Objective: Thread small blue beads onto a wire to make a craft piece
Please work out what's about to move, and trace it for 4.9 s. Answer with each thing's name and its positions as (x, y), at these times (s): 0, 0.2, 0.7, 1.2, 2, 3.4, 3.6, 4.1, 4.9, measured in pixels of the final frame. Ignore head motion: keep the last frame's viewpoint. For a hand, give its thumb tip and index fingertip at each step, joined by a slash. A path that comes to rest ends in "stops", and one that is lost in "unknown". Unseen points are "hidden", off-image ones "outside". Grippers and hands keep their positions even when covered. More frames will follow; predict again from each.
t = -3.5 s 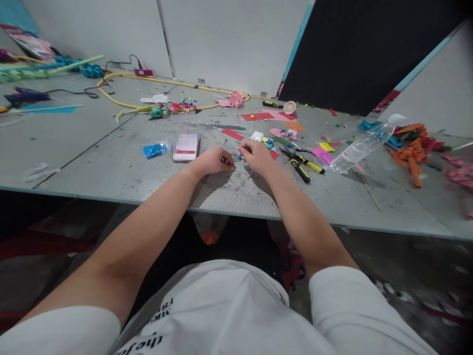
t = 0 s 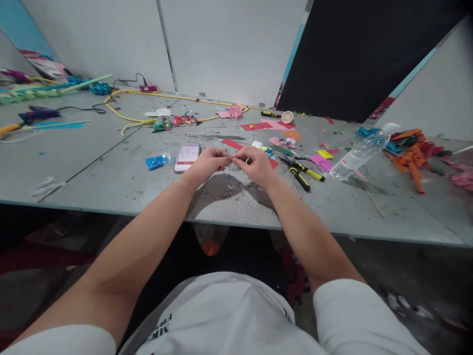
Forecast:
left hand: (234, 161)/(230, 164) (232, 162)/(228, 164) (231, 165)/(228, 168) (231, 172)/(230, 173) (237, 162)/(233, 159) (229, 164)/(230, 164) (227, 171)/(229, 169) (231, 163)/(230, 165) (235, 160)/(231, 162)
right hand: (232, 159)/(232, 162) (233, 160)/(234, 165) (236, 158)/(238, 158) (236, 161)/(238, 163) (230, 159)/(233, 161) (237, 157)/(242, 155) (236, 154)/(240, 154) (234, 157)/(237, 161) (231, 157)/(229, 157)

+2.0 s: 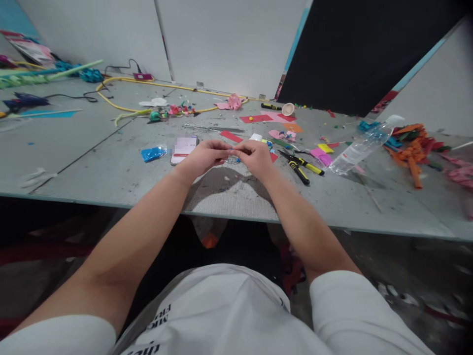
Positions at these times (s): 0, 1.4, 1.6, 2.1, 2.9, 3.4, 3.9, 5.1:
left hand: (235, 155)/(231, 151) (227, 157)/(228, 157) (225, 163)/(227, 162) (229, 156)/(228, 158) (233, 152)/(229, 155) (233, 154)/(230, 155) (233, 154)/(230, 156) (226, 192)/(226, 189)
right hand: (228, 152)/(231, 154) (235, 150)/(240, 148) (234, 147)/(239, 146) (232, 149)/(235, 154) (229, 149)/(226, 149) (232, 151)/(232, 153) (230, 151)/(235, 151) (231, 144)/(234, 148)

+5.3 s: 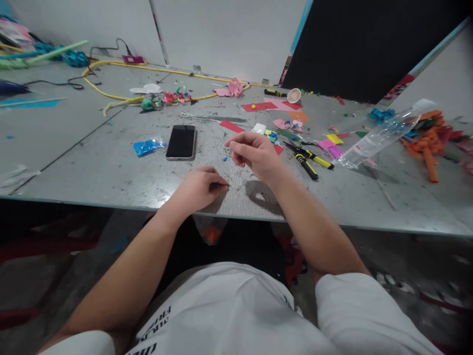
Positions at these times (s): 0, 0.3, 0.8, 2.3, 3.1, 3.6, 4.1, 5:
thin wire with blue beads: (227, 146) (230, 145) (233, 185) (236, 182) (236, 184) stops
left hand: (227, 187)/(228, 188) (224, 185)/(226, 188) (228, 175)/(226, 177) (240, 184)/(238, 182) (240, 186)/(240, 184) (240, 185)/(240, 185) (239, 188)/(241, 185) (237, 188)/(239, 186)
right hand: (226, 143)/(229, 147) (230, 133)/(233, 147) (239, 171)/(237, 187) (236, 181)/(237, 198) (236, 184)/(235, 200) (235, 185)/(236, 200) (235, 187)/(236, 201) (233, 189)/(232, 197)

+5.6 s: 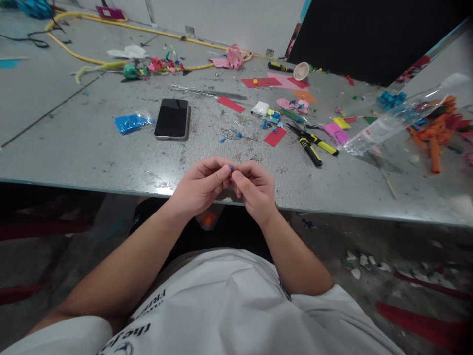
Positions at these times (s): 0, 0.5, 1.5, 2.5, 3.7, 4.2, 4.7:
thin wire with blue beads: (232, 169) (232, 168) (239, 131) (226, 134) (232, 130) (224, 133) (224, 133)
left hand: (236, 169)/(237, 170) (237, 168)/(235, 172) (220, 141)/(218, 140) (227, 137)/(224, 138) (221, 143)/(218, 142) (224, 131)/(219, 136) (225, 136)/(223, 136)
right hand: (233, 172)/(233, 183) (237, 170)/(236, 181) (236, 117)/(244, 127) (225, 137)/(224, 141) (231, 127)/(233, 133) (222, 135)/(221, 139) (223, 135)/(224, 139)

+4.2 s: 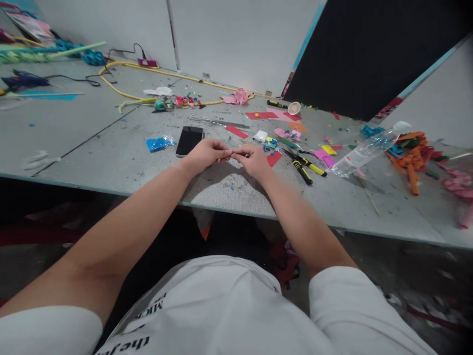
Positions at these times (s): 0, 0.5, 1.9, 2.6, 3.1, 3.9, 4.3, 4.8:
right hand: (230, 156)/(229, 158) (231, 155)/(231, 158) (237, 154)/(236, 152) (234, 156)/(238, 152) (231, 156)/(232, 154) (236, 150)/(239, 152) (232, 153)/(239, 153) (229, 156)/(234, 157)

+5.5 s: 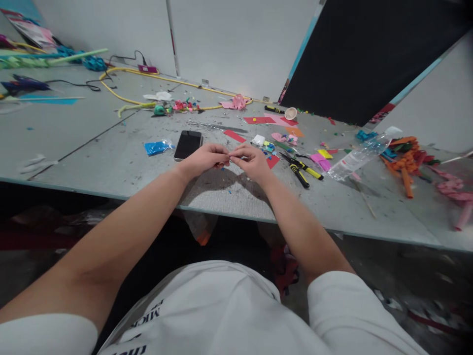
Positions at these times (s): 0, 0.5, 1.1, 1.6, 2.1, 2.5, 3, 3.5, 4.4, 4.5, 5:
thin wire with blue beads: (228, 156) (229, 160) (235, 155) (239, 150) (240, 151) (228, 184) (235, 200) (235, 205) (233, 211) stops
small blue bead: hidden hidden hidden (231, 190) (230, 180) (220, 176) (229, 194) (232, 201) (230, 209) stops
left hand: (231, 160)/(228, 163) (230, 163)/(228, 167) (232, 163)/(229, 166) (228, 192)/(232, 194) (229, 181)/(231, 184) (222, 179)/(220, 176) (230, 198)/(232, 192) (232, 206)/(235, 198) (233, 214)/(236, 209) (233, 213)/(237, 210) (233, 214)/(239, 212)
right hand: (230, 158)/(228, 159) (228, 163)/(230, 160) (236, 151)/(237, 150) (238, 146)/(240, 151) (238, 146)/(241, 154) (228, 186)/(226, 187) (232, 205)/(242, 204) (232, 212)/(243, 210) (223, 227)/(241, 216) (222, 228)/(241, 217) (219, 238)/(239, 218)

